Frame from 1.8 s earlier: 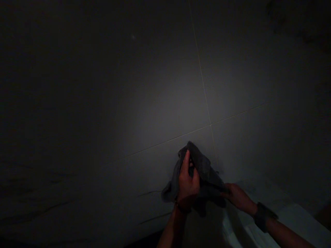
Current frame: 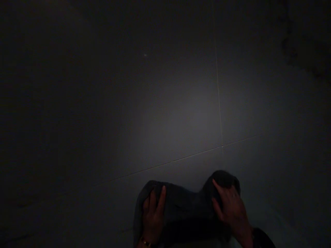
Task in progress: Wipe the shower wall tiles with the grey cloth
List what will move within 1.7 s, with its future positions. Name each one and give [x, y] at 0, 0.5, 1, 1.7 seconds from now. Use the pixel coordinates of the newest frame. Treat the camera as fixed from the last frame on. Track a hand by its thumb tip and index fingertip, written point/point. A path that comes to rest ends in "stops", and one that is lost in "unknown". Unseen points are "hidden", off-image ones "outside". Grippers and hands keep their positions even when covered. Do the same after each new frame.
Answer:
grey cloth: [187, 208] [184, 207] [184, 204] [186, 218]
right hand: [215, 193]/[213, 177] [213, 188]/[213, 171] [207, 186]/[206, 170] [210, 192]/[208, 173]

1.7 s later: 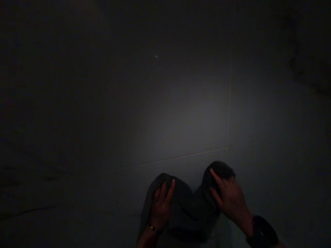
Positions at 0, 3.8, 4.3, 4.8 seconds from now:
grey cloth: [189, 205] [313, 180] outside outside
right hand: [212, 185]/[212, 169] [322, 171]/[312, 172] unknown

